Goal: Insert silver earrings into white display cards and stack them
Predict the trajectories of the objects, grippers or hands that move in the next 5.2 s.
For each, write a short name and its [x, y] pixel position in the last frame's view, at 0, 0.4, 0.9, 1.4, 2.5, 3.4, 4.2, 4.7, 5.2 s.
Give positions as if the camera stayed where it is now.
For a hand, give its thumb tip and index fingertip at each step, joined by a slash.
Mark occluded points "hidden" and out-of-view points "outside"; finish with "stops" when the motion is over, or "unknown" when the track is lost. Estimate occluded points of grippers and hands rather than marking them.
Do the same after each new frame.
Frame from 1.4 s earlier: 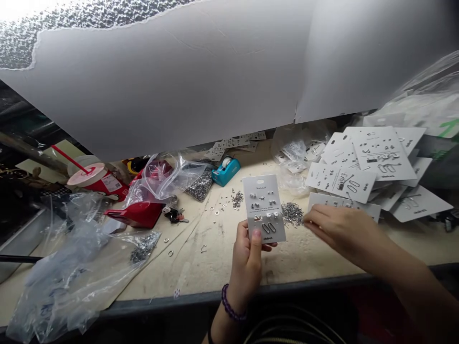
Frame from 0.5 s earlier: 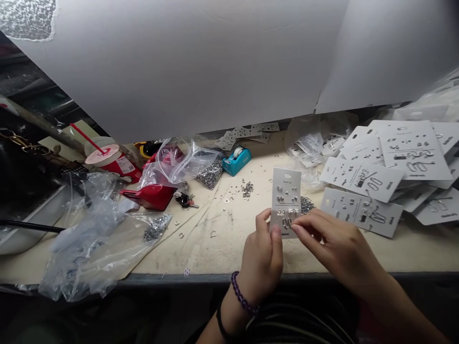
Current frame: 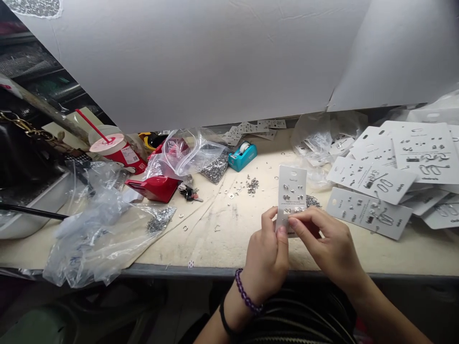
white earring display card: [291, 200] [288, 203] [287, 209] [207, 204] [238, 218] [276, 234] [301, 230] [242, 190] [241, 190]
left hand: [284, 227]/[282, 210] [281, 224]/[279, 211] [271, 217]/[270, 221] [219, 212]/[223, 207] [239, 214]/[248, 235] [258, 230]/[258, 227] [268, 231]/[267, 231] [232, 206]/[234, 202] [238, 208]/[233, 203]
right hand: [292, 221]/[290, 225] [291, 226]/[294, 233] [296, 198]/[299, 188] [265, 188]/[264, 192] [252, 221]/[249, 223] [261, 232]/[262, 236] [274, 203]/[270, 204] [282, 187]/[281, 193] [270, 204]/[272, 208]

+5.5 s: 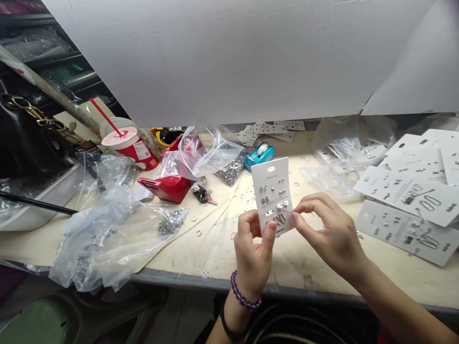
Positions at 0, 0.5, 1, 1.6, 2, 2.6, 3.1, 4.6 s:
white earring display card: [274, 198] [274, 199] [257, 210] [247, 216] [248, 217] [250, 217] [252, 220] [267, 227]
left hand: [273, 224]/[263, 215] [277, 224]/[263, 211] [278, 228]/[271, 216] [262, 233]/[256, 232] [256, 231]/[253, 233] [258, 231]/[254, 231] [251, 233]/[257, 222] [274, 242]/[274, 231]
right hand: [296, 214]/[296, 215] [290, 219]/[286, 213] [289, 233]/[271, 224] [279, 188]/[279, 194] [279, 190]/[277, 194] [280, 191]/[279, 195] [280, 192]/[281, 196] [287, 247]/[279, 244]

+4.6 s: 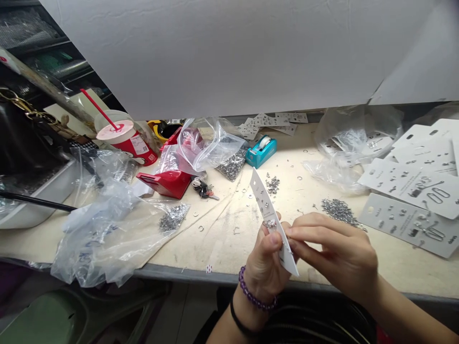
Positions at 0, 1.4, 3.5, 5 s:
white earring display card: [273, 222] [316, 234] [220, 283] hidden
left hand: [281, 237]/[280, 226] [331, 271]/[305, 226] [243, 257]/[264, 250] unknown
right hand: [293, 242]/[286, 239] [329, 267]/[326, 274] unknown

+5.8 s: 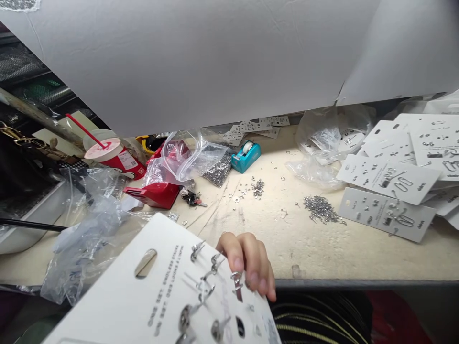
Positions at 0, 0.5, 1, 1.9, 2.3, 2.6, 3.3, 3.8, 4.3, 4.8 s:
white earring display card: hidden [200, 296] [209, 276] [225, 223] [224, 221] [223, 222] [232, 221] [245, 220] [256, 221] [262, 221]

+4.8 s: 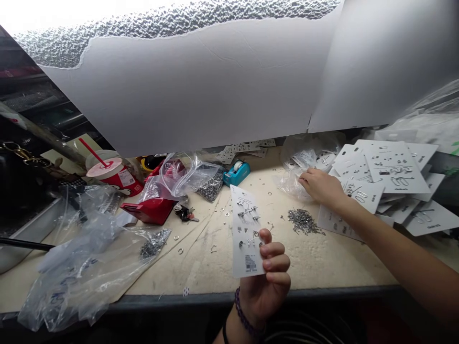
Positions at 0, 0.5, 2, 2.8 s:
white earring display card: [247, 231] [248, 233] [279, 248] [285, 247]
left hand: [260, 238]/[263, 235] [261, 243]/[263, 235] [279, 258]/[279, 247] [283, 255]/[283, 248]
right hand: [301, 177]/[301, 183] [300, 185]/[301, 186] [294, 264]/[293, 279] [293, 255]/[289, 261]

